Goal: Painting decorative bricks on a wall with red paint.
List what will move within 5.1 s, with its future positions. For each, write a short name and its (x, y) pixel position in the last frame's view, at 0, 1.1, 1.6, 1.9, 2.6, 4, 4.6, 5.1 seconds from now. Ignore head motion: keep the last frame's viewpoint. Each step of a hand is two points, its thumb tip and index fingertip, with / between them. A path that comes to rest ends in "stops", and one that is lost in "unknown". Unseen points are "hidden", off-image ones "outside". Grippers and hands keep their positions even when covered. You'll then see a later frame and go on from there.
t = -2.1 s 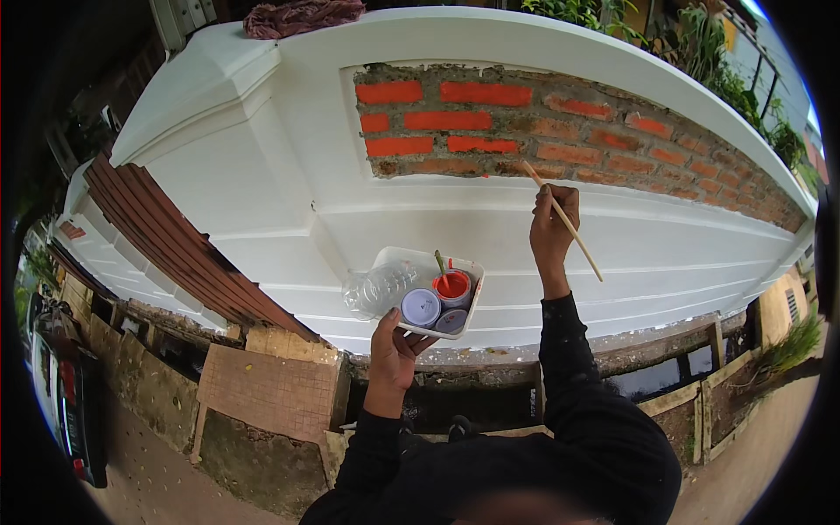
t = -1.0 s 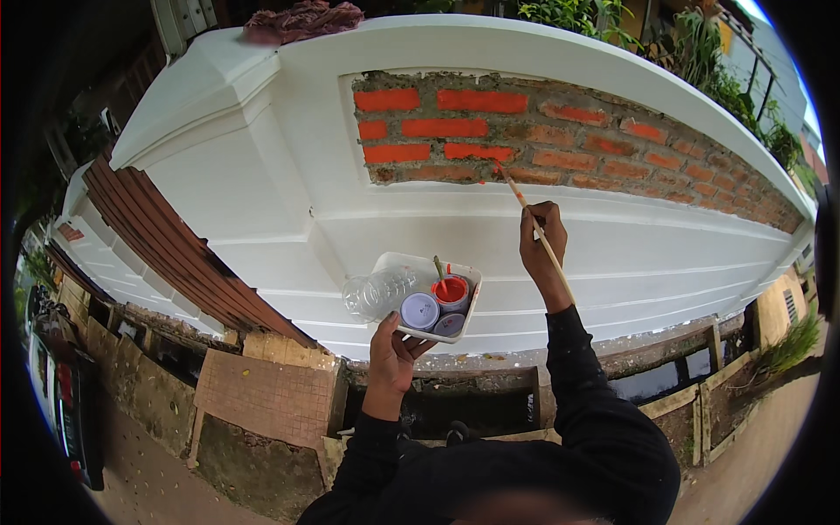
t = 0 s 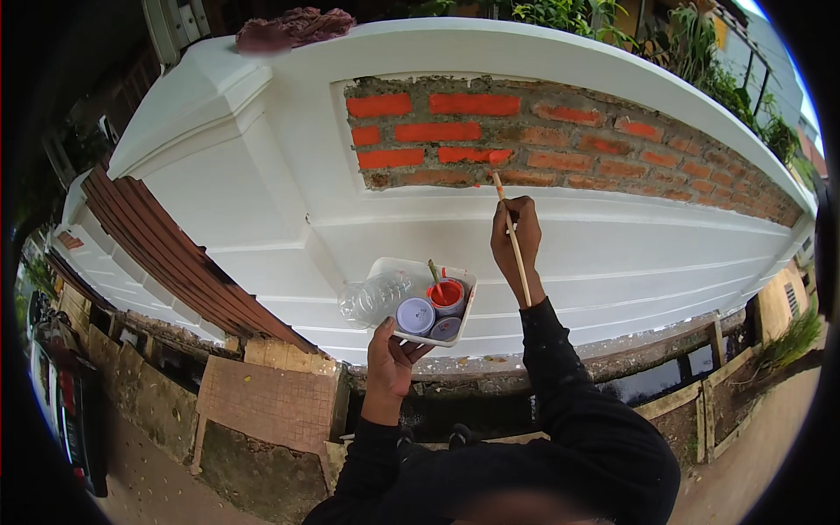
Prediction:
long wooden paintbrush: (511, 234) (504, 232) (493, 231) (528, 233) (524, 239) (531, 230) (513, 230) (528, 231)
white plastic tray with paint cups and bottle: (417, 302) (414, 308) (410, 309) (413, 308) (409, 306) (412, 282) (411, 290) (409, 300)
left hand: (390, 320)/(406, 311) (383, 325)/(400, 316) (378, 325)/(398, 315) (382, 325)/(400, 316) (378, 320)/(397, 312) (382, 294)/(401, 288) (384, 302)/(401, 297) (382, 314)/(394, 304)
right hand: (501, 204)/(509, 206) (490, 201)/(498, 204) (479, 203)/(487, 203) (515, 201)/(522, 205) (513, 210)/(520, 213) (523, 206)/(529, 211) (503, 207)/(511, 211) (518, 221)/(519, 230)

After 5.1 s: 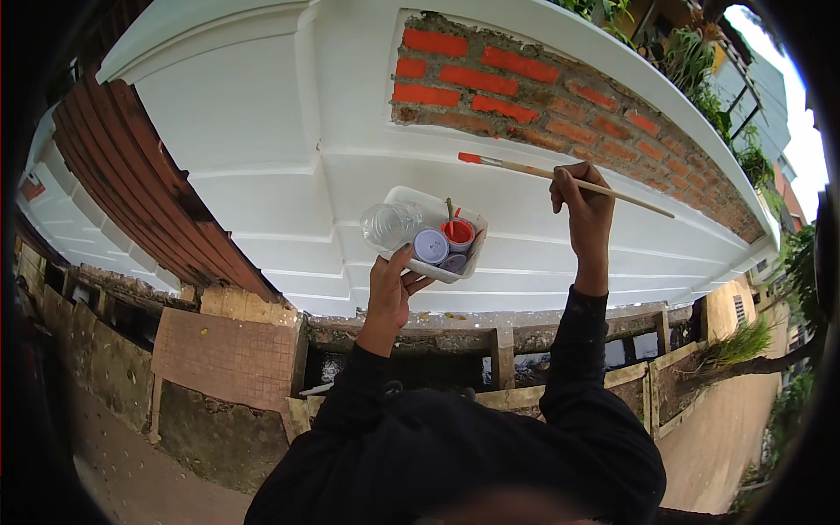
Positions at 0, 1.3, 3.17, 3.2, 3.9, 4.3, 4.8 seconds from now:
long wooden paintbrush: (567, 180) (551, 231) (563, 177) (563, 178) (560, 169) (562, 170) (579, 178)
right hand: (561, 170)/(558, 178) (564, 216)/(556, 230) (544, 156)/(549, 159) (545, 158)/(550, 161) (544, 152)/(550, 157) (546, 154)/(550, 158) (563, 158)/(567, 163)

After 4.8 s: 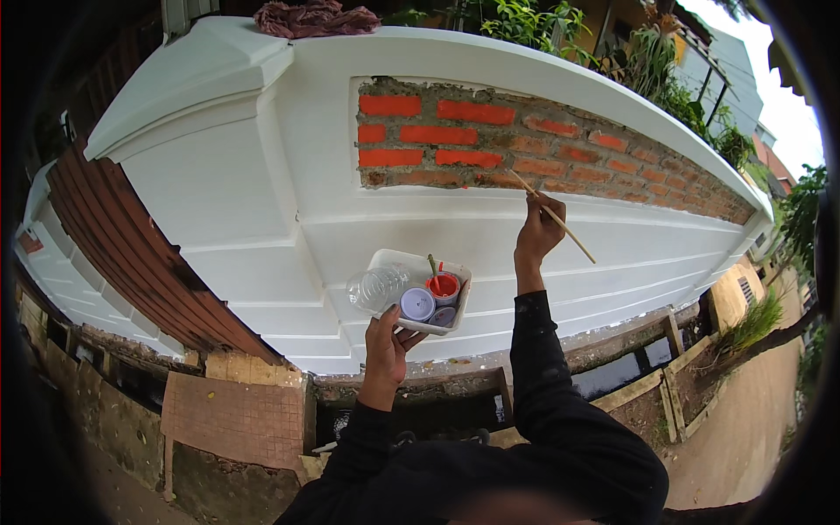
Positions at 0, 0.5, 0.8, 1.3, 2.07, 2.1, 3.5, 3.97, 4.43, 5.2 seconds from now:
long wooden paintbrush: (551, 213) (553, 215) (556, 215) (548, 214) (508, 208) (508, 206) (517, 217) (502, 216) (511, 213) (504, 224)
right hand: (533, 195)/(537, 199) (535, 197)/(540, 201) (541, 197)/(545, 202) (533, 198)/(536, 201) (495, 191)/(500, 197) (492, 191)/(497, 197) (496, 199)/(501, 202) (486, 202)/(491, 203) (496, 202)/(501, 203) (493, 212)/(495, 218)

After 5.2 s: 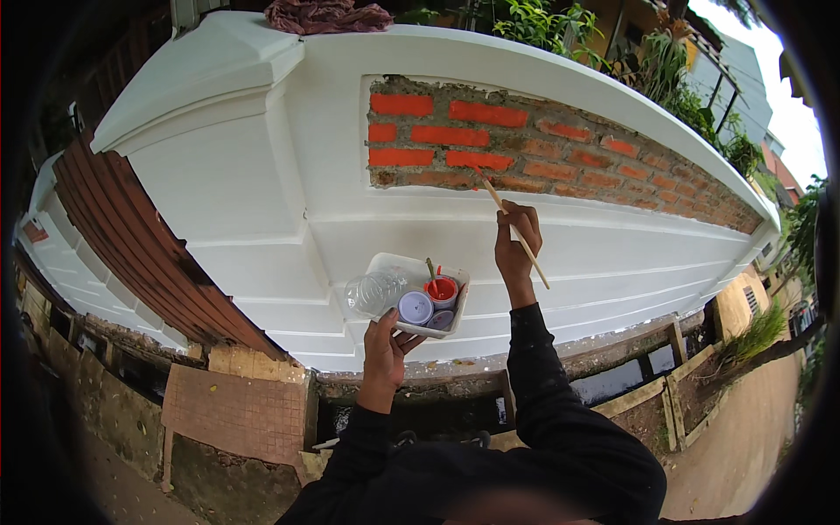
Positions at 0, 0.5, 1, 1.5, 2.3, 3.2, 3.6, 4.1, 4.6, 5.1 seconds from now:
long wooden paintbrush: (513, 227) (506, 226) (505, 226) (511, 226) (524, 227) (531, 228) (515, 224) (514, 224) (521, 224) (512, 223)
right hand: (502, 215)/(504, 221) (498, 215)/(499, 222) (494, 214)/(495, 220) (499, 214)/(501, 219) (514, 214)/(515, 219) (521, 216)/(522, 221) (504, 213)/(507, 219) (504, 212)/(506, 219) (511, 213)/(511, 218) (499, 210)/(500, 217)

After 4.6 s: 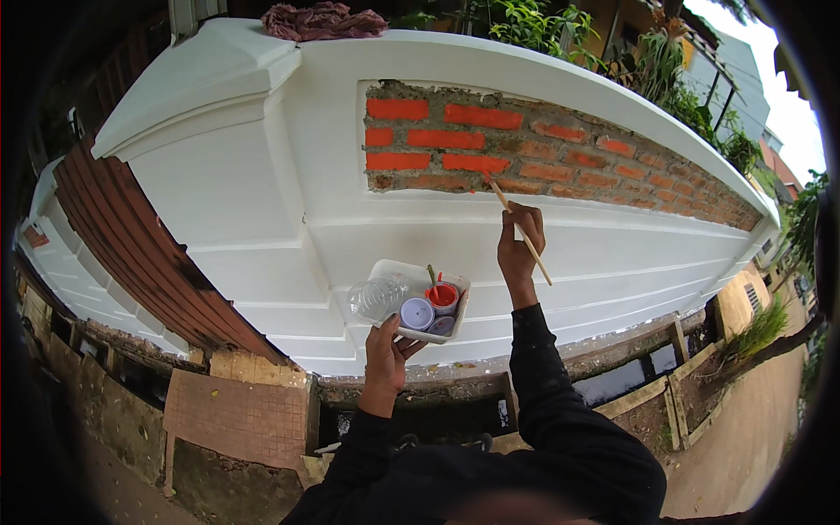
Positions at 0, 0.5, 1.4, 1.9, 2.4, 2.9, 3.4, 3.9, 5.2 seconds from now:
long wooden paintbrush: (518, 226) (509, 225) (501, 228) (521, 230) (522, 228) (532, 229) (550, 243) (541, 268) (523, 304)
white plastic tray with paint cups and bottle: (416, 302) (410, 304) (409, 302) (407, 301) (407, 301) (412, 304) (413, 305) (433, 307) (426, 303)
left hand: (393, 317)/(398, 310) (386, 318)/(396, 313) (388, 318)/(394, 310) (386, 317)/(393, 311) (386, 318)/(393, 311) (391, 319)/(396, 312) (392, 321)/(394, 312) (411, 320)/(417, 313) (405, 316)/(411, 309)
right hand: (508, 215)/(509, 220) (496, 212)/(498, 219) (493, 213)/(493, 217) (512, 217)/(512, 221) (516, 214)/(515, 220) (521, 214)/(521, 217) (540, 242)/(548, 235) (511, 282)/(516, 275) (538, 300)/(532, 305)

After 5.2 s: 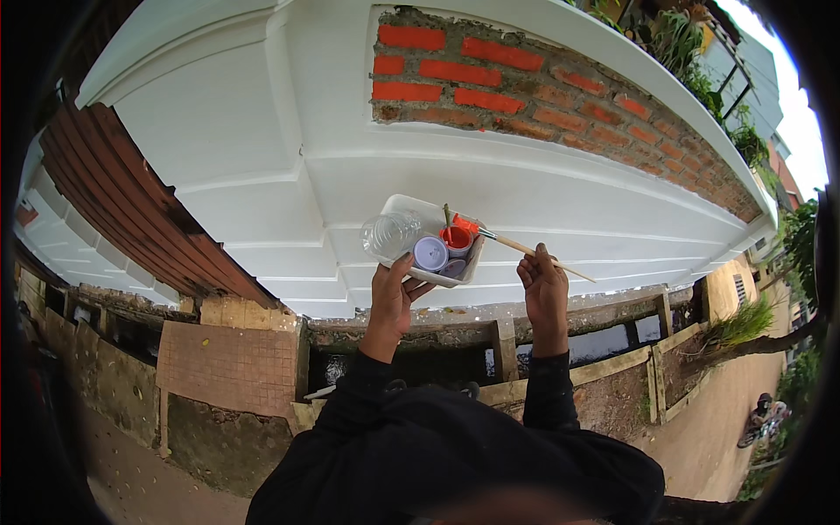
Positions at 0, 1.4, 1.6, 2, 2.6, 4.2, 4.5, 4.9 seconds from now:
long wooden paintbrush: (528, 251) (576, 159) (579, 148) (576, 156) (574, 149) stops
white plastic tray with paint cups and bottle: (428, 241) (435, 304) (436, 304) (441, 300) (444, 297) (451, 297) stops
left hand: (405, 254)/(411, 248) (416, 327)/(416, 309) (417, 328)/(419, 309) (422, 324)/(422, 305) (423, 321)/(426, 303) (429, 316)/(437, 304) stops
right hand: (543, 248)/(536, 252) (563, 136)/(569, 141) (565, 127)/(570, 132) (560, 134)/(569, 139) stops

